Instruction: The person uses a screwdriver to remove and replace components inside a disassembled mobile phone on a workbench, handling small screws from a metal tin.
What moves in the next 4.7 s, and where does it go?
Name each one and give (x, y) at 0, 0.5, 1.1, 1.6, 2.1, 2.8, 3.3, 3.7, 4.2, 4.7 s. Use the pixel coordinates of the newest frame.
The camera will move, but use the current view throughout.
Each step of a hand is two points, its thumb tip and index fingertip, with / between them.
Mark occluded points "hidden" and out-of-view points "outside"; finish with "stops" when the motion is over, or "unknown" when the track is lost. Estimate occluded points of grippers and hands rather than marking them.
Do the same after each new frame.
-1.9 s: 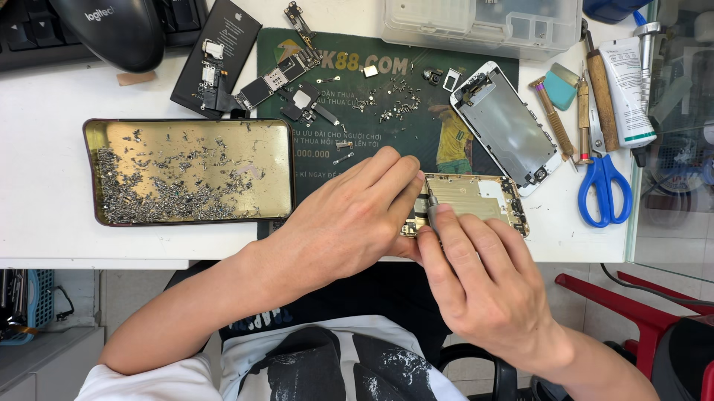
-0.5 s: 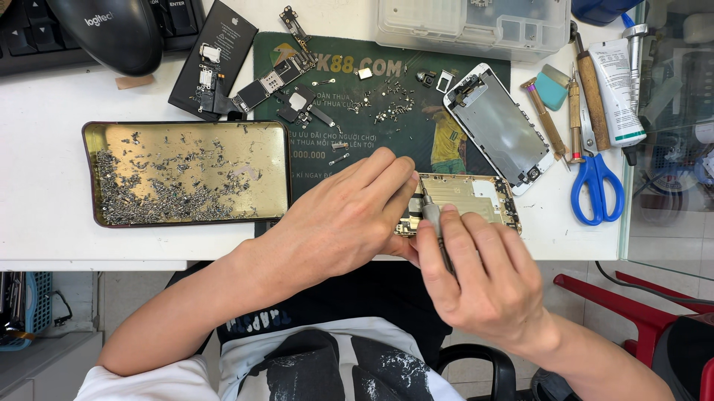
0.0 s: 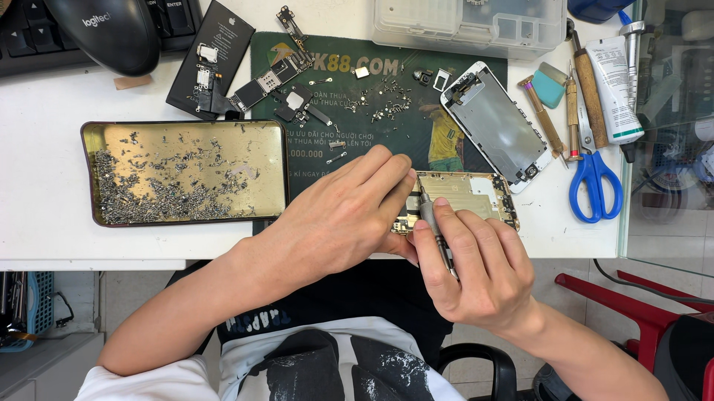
silver precision screwdriver: (435, 227) (433, 237) (567, 217) (575, 213) (573, 212) (545, 160) (423, 39) (422, 41) (413, 46) (389, 56)
gold phone back housing: (457, 200) (453, 201) (449, 208) (452, 214) (450, 215) (447, 208) stops
left hand: (421, 250)/(401, 174) (413, 235)/(408, 173) (419, 250)/(418, 168) (417, 244)/(422, 186) (415, 251)/(420, 183) (410, 236)/(390, 188) (401, 207)/(371, 165) (395, 202)/(371, 171) (392, 206)/(372, 184) (395, 210)/(372, 190)
right hand: (403, 236)/(419, 226) (417, 235)/(409, 233) (568, 225)/(592, 218) (586, 217)/(608, 206) (584, 218)/(604, 203) (516, 160)/(579, 127) (415, 25)/(446, 6) (407, 45)/(434, 2) (398, 51)/outside (372, 67)/(391, 10)

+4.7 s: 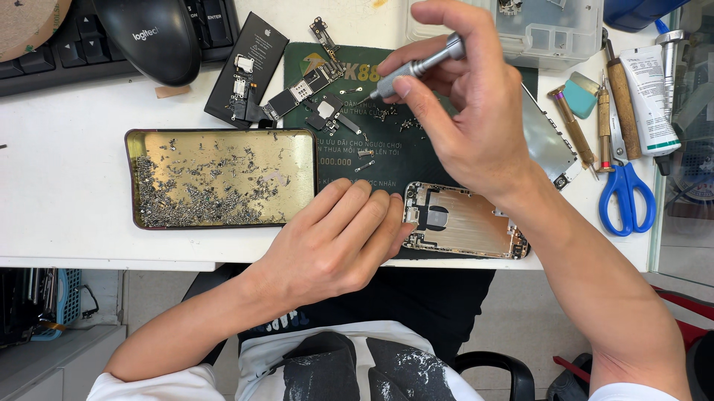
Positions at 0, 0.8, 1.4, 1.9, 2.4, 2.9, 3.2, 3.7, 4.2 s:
silver precision screwdriver: (413, 70) (489, 146) (490, 146) (487, 149) (485, 152) (498, 265) (470, 240) (463, 238) (462, 239)
gold phone back housing: (464, 221) (464, 221) (464, 221) (464, 221) (464, 221) (473, 216) (482, 214) stops
left hand: (414, 222)/(391, 201) (419, 195)/(414, 182) (413, 191)/(411, 186) (414, 194)/(410, 189) (421, 198)/(408, 176) (441, 249)/(435, 182) (447, 260)/(433, 161) stops
right hand: (395, 81)/(416, 26) (494, 141)/(499, 97) (493, 143)/(498, 100) (488, 144)/(497, 103) (484, 147)/(494, 108) (521, 294)/(507, 259) (463, 255)/(479, 259) (453, 253)/(468, 255) (454, 252)/(467, 257)

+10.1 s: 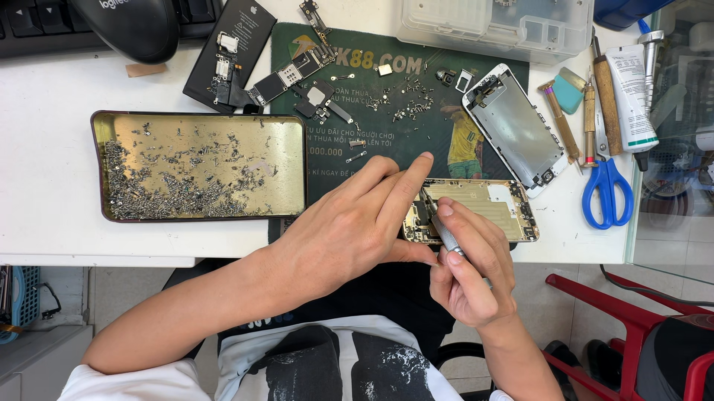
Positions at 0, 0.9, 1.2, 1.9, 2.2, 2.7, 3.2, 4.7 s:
silver precision screwdriver: (450, 238) (450, 238) (449, 239) (450, 238) (450, 239) (450, 238) (450, 240) (432, 225)
right hand: (442, 258)/(450, 256) (441, 254)/(450, 253) (437, 260)/(448, 255) (442, 254)/(450, 254) (442, 255)/(451, 256) (442, 253)/(451, 256) (441, 257)/(449, 255) (426, 244)/(430, 234)

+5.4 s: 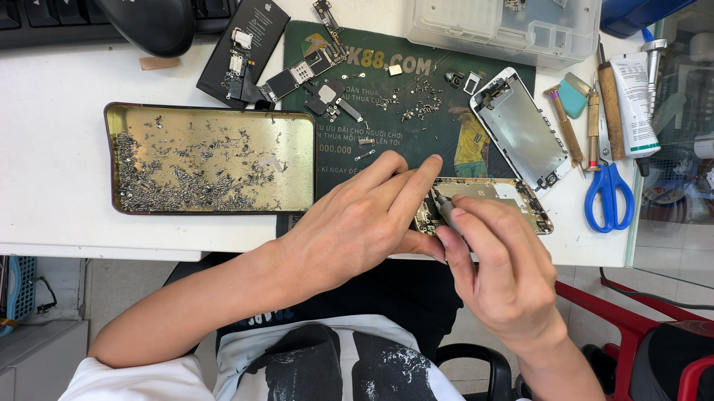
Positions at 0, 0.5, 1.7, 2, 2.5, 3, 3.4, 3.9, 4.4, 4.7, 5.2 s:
silver precision screwdriver: (450, 216) (470, 223) (536, 198) (505, 175) (306, 48) outside (299, 92) (263, 111) (270, 102) (284, 97) (326, 74)
gold phone back housing: (482, 206) (483, 205) (456, 207) stops
gold metal tin of screws: (210, 159) (210, 159) (210, 159) (218, 166) (219, 168) (223, 168) (215, 169) (215, 170) (215, 170) (213, 176) (210, 188)
left hand: (445, 247)/(430, 159) (444, 250)/(428, 161) (304, 165)/(291, 166) (250, 176)/(238, 135) (219, 224)/(169, 120) (218, 222)/(169, 115) (220, 234)/(175, 162) (218, 224)/(179, 154) (216, 224)/(173, 154) (211, 224)/(152, 132) (215, 263)/(146, 126)
right hand: (445, 230)/(455, 214) (453, 219)/(468, 201) (532, 187)/(553, 168) (493, 167)/(515, 135) (278, 58)/outside outside (274, 109)/(290, 60) (268, 109)/(258, 103) (271, 100)/(265, 91) (282, 97)/(280, 86) (336, 61)/(331, 48)

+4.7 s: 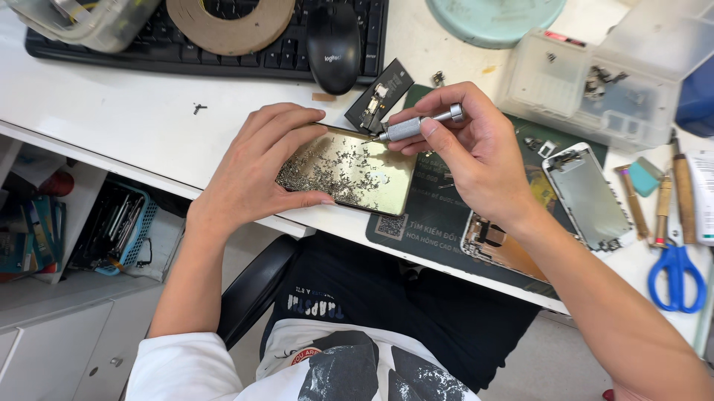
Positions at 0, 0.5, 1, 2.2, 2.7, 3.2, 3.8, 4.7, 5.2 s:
silver precision screwdriver: (419, 125) (453, 115) (441, 114) (500, 94) outside outside outside (693, 296) outside
gold metal tin of screws: (346, 169) (342, 177) (353, 171) (345, 172) (339, 173) (377, 166) (382, 182) (462, 218) (703, 229)
left hand: (337, 200)/(326, 132) (333, 227)/(325, 128) (339, 222)/(327, 99) (335, 224)/(316, 92) (330, 222)/(314, 92) (366, 218)/(358, 95) (372, 225)/(374, 120) (434, 258)/(454, 143) (612, 289)/(713, 94)
right hand: (420, 125)/(418, 118) (462, 108)/(460, 101) (436, 120)/(441, 91) (461, 121)/(491, 19) outside outside outside/(711, 372) (654, 256)/(645, 250) outside

